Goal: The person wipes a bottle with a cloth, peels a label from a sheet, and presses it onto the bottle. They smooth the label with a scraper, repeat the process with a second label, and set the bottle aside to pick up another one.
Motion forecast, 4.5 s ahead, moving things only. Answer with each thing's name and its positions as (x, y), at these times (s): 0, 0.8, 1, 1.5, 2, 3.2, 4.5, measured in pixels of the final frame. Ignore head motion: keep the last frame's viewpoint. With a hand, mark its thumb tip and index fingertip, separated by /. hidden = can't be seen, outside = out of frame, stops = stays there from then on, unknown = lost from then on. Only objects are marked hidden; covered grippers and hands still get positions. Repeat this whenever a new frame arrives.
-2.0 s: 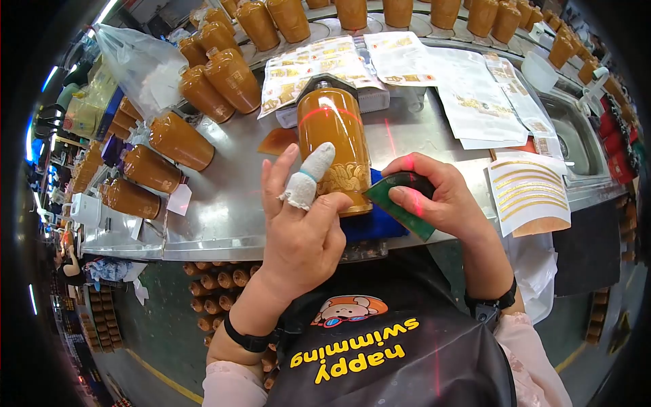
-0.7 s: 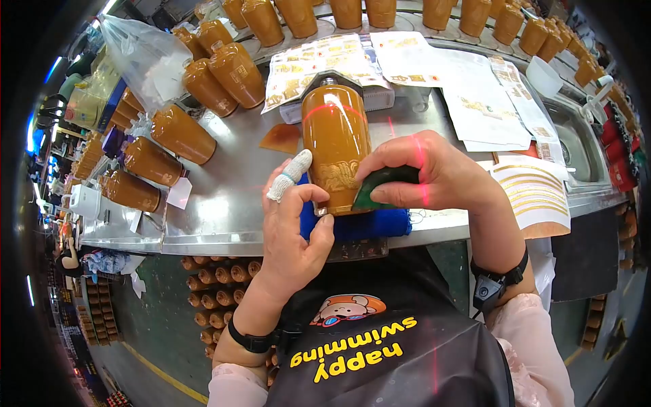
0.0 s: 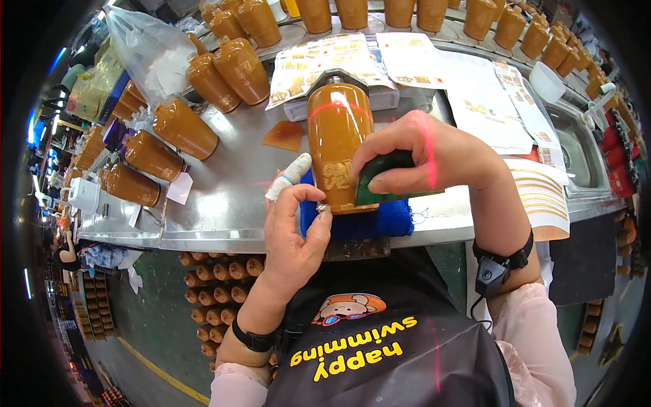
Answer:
green scraper: (387, 178) (411, 191) (417, 205) (402, 216) (398, 212) (393, 212) (383, 208)
left hand: (326, 215)/(319, 199) (345, 216)/(340, 209) (351, 212)/(340, 209) (346, 207)/(334, 204) (338, 204)/(322, 190) (347, 202)/(322, 156) (312, 211)/(302, 167)
right hand: (379, 188)/(363, 169) (403, 184)/(399, 166) (414, 197)/(413, 179) (400, 203)/(403, 189) (395, 195)/(401, 182) (390, 193)/(396, 183) (379, 189)/(384, 173)

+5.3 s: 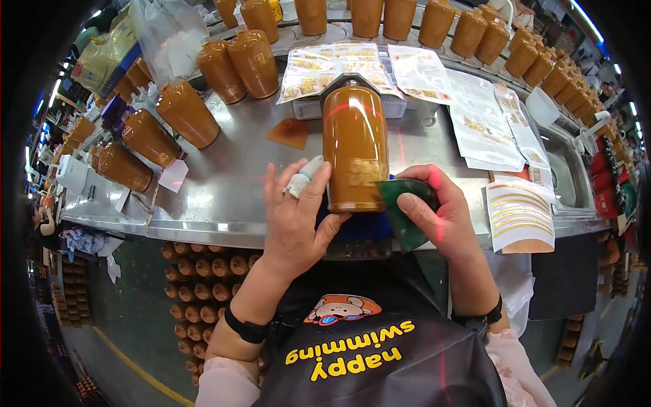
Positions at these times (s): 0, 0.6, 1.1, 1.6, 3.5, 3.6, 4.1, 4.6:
green scraper: (405, 212) (404, 180) (415, 182) (416, 210) hidden hidden (418, 212) (428, 189)
left hand: (344, 216)/(326, 165) (341, 219)/(322, 160) (360, 212)/(337, 153) (362, 199)/(328, 142) (353, 218)/(363, 210) (353, 219)/(363, 210) (350, 224)/(365, 209) (362, 226)/(387, 213)
right hand: (402, 197)/(400, 178) (393, 214)/(377, 203) (395, 213)/(393, 201) (388, 217)/(392, 200) unknown

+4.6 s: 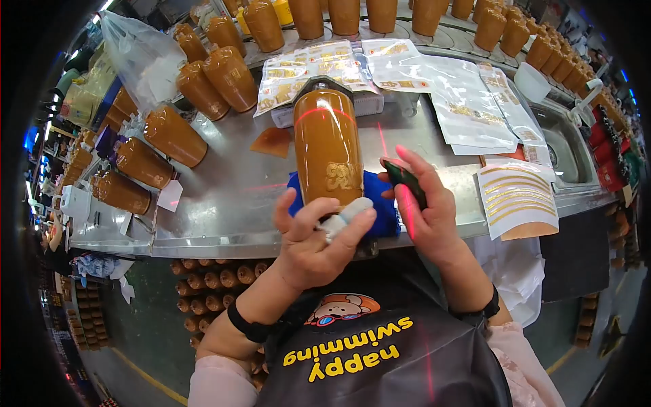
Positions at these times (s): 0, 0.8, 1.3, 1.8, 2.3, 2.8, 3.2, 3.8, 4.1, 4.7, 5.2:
brown ceramic bottle: (329, 151) (324, 152) (322, 152) (321, 151) (323, 152) (323, 153) (336, 143) (316, 164) (310, 173) (327, 154) (323, 150)
green scraper: (405, 183) (362, 204) (364, 207) (366, 206) (366, 210) (376, 211) (467, 174) hidden hidden hidden hidden
small gold-print label: hidden hidden hidden hidden hidden hidden hidden hidden (520, 107) (485, 68) (340, 139)
left hand: (340, 229)/(361, 214) (335, 215)/(310, 168) (334, 212)/(303, 163) (339, 211)/(304, 158) (339, 215)/(298, 163) (326, 215)/(294, 170) (356, 220)/(374, 207) (273, 199)/(274, 175) (270, 192)/(275, 177) (313, 214)/(289, 166) (340, 218)/(291, 147)
right hand: (396, 192)/(394, 157) (361, 185)/(366, 175) (362, 186)/(366, 177) (364, 186)/(368, 178) (365, 191)/(368, 183) (374, 194)/(378, 189) (462, 178)/(456, 151) (523, 111)/(515, 105) (528, 112)/(531, 113) (477, 89)/(479, 89) (363, 125)/(365, 113)

